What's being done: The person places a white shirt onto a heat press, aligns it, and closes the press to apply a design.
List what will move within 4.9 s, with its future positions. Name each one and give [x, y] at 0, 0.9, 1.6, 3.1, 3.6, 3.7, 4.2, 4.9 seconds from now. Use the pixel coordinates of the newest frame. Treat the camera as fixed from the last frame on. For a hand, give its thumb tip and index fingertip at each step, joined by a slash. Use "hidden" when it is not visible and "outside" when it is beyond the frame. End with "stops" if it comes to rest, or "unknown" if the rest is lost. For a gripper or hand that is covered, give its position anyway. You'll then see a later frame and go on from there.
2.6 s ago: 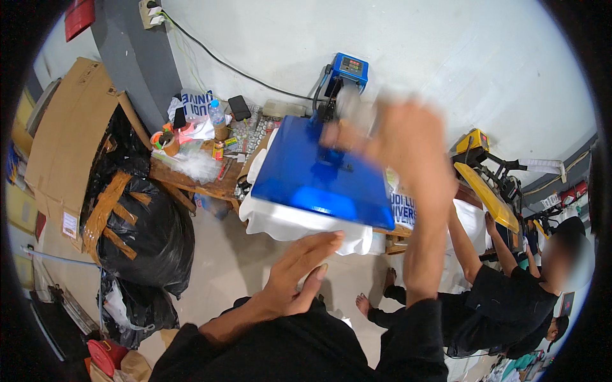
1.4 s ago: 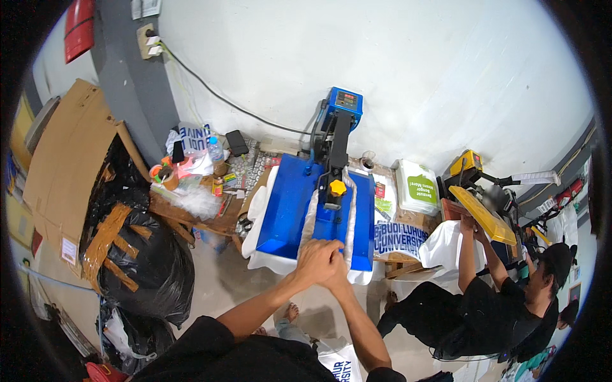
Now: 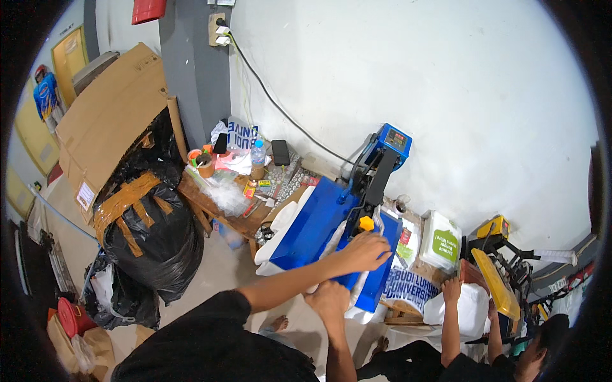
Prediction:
blue heat press lid with lever handle: [335, 239] [339, 237] [345, 238] [370, 219] stops
left hand: [391, 254]/[383, 253] [397, 242]/[384, 238] [425, 198]/[430, 196] [250, 288]/[253, 288] [255, 314]/[256, 314] [258, 310]/[258, 310] [247, 297]/[247, 298] [206, 298]/[209, 298]
right hand: [305, 292]/[321, 288] [304, 296]/[311, 287] [315, 296]/[332, 283] [423, 149]/[420, 159] [400, 151]/[397, 152] [400, 151]/[400, 152] [435, 265]/[433, 263] [391, 271]/[376, 268]

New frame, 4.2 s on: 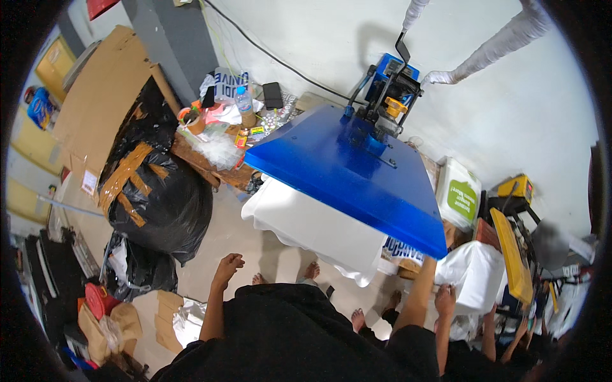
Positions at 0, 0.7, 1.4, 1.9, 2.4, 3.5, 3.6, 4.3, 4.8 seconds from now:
left hand: [241, 256]/[243, 256] [206, 258]/[210, 258] [222, 286]/[222, 287] [223, 269]/[222, 269] [220, 252]/[221, 254] [228, 254]/[231, 257] [230, 253]/[233, 256] [232, 252]/[235, 254] [236, 258]/[237, 261]
right hand: [447, 226]/[445, 223] [398, 227]/[383, 222] [333, 222]/[351, 210] [331, 215]/[359, 208] [335, 215]/[365, 212] [333, 216]/[364, 207] [333, 218]/[363, 208] [346, 215]/[372, 212] [349, 216]/[375, 212]

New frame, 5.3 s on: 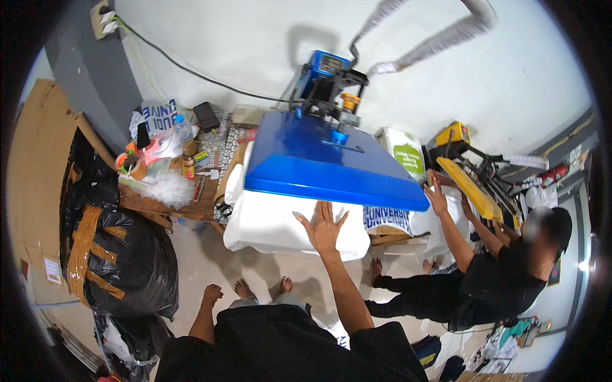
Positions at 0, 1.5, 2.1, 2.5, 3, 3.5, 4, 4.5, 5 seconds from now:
blue heat press lid with lever handle: [333, 160] [333, 160] [333, 160] [333, 160] [333, 160] [333, 160] [340, 186] [302, 197] [306, 203]
small clear transfer film: hidden hidden [414, 223] [290, 259] [182, 213] [205, 231] hidden hidden hidden
left hand: [223, 288]/[224, 289] [252, 297]/[254, 298] [261, 293]/[261, 296] [289, 264]/[288, 257] [174, 203]/[180, 204] [195, 224]/[200, 226] [257, 253]/[257, 241] [349, 254]/[357, 233] [338, 247]/[347, 228]
right hand: [306, 216]/[330, 199] [316, 201]/[319, 192] [405, 215]/[402, 213] [312, 245]/[315, 237] [285, 232]/[320, 211] [428, 188]/[449, 148] [403, 67]/[446, 92] [313, 269]/[312, 253] [298, 272]/[301, 255]

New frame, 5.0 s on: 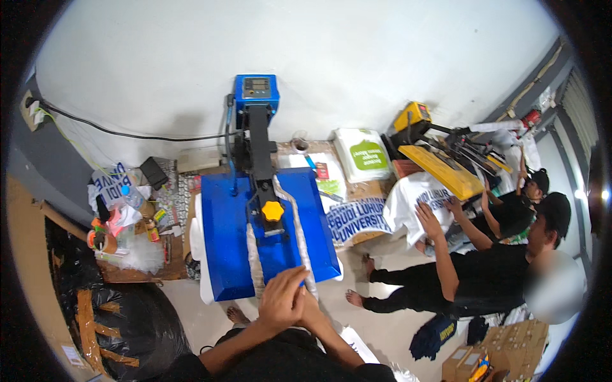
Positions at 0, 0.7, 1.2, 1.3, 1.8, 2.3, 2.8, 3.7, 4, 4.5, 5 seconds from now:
blue heat press lid with lever handle: [268, 234] [259, 227] [259, 234] [259, 234] [253, 228] [254, 237] [277, 208] stops
white T-shirt with ORDIK logo: [200, 253] [200, 253] [200, 253] [200, 253] [200, 253] [200, 253] [261, 267] [338, 374] outside outside outside
small clear transfer film: hidden hidden hidden hidden [324, 180] [143, 265] hidden hidden hidden hidden hidden
left hand: [300, 290]/[304, 271] [309, 196]/[284, 204] [310, 197]/[287, 206] [312, 195]/[289, 205] [326, 186]/[321, 179] [155, 269]/[158, 262] [194, 289]/[202, 287] [309, 346]/[301, 349] outside outside outside
right hand: [276, 314]/[274, 297] [257, 319]/[267, 302] [261, 322]/[269, 314] [264, 320]/[271, 313] [276, 330]/[283, 301] [410, 207]/[393, 164] [435, 124]/[428, 101] outside outside outside outside

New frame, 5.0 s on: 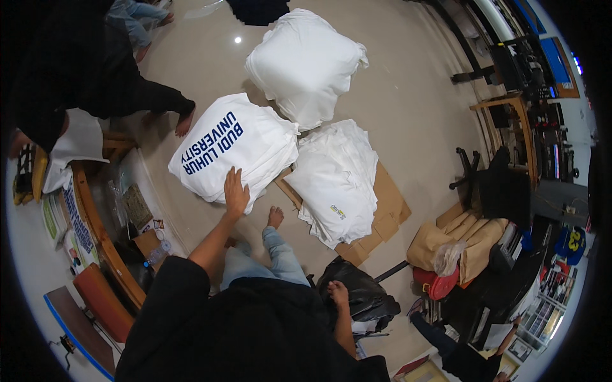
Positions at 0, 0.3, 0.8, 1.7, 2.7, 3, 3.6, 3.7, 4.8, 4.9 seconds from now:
white T-shirt with university lettering: [232, 148] [233, 149] [231, 150] [185, 210] [165, 319] [146, 335] [134, 331] [125, 314] [114, 287] [113, 291]
left hand: [248, 186]/[240, 169] [243, 176]/[240, 167] [245, 172]/[241, 169] [146, 237]/[152, 234] [170, 347]/[171, 346] [155, 380]/[151, 376] [134, 380]/[130, 379] [125, 364]/[122, 361] [120, 344]/[118, 343] [121, 348]/[119, 348]
right hand: [330, 282]/[333, 281] [332, 269]/[334, 267] [340, 268]/[342, 268] [178, 228]/[175, 218] outside outside [88, 351]/[87, 342] [76, 328]/[77, 320] [75, 283]/[72, 276] [79, 281]/[76, 274]

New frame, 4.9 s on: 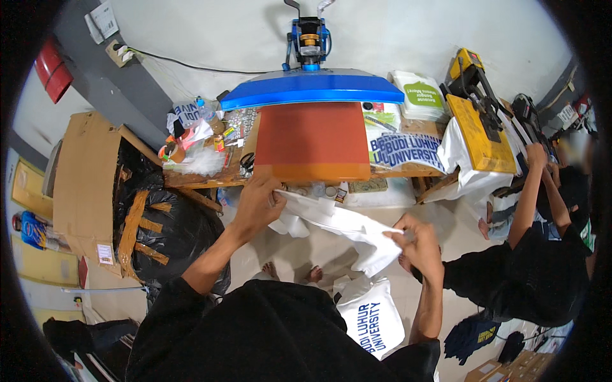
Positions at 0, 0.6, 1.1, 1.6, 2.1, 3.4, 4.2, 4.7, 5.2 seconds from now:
white T-shirt with university lettering: [339, 229] [239, 230] [176, 241] [180, 256] [203, 240] [240, 279] [242, 261] [240, 263] [231, 265]
left hand: [276, 197]/[278, 193] [204, 200]/[207, 194] [147, 215]/[149, 207] [144, 215]/[145, 213] [161, 208]/[159, 211] [249, 264]/[258, 248] [210, 234]/[212, 228] [221, 235]/[235, 229] [221, 234]/[233, 232]
right hand: [388, 238]/[395, 238] [288, 218]/[289, 210] [228, 224]/[238, 226] [230, 238]/[238, 235] [278, 242]/[293, 251] [271, 273]/[289, 282] [302, 254]/[313, 255] [290, 263]/[302, 269] [291, 270]/[304, 271]

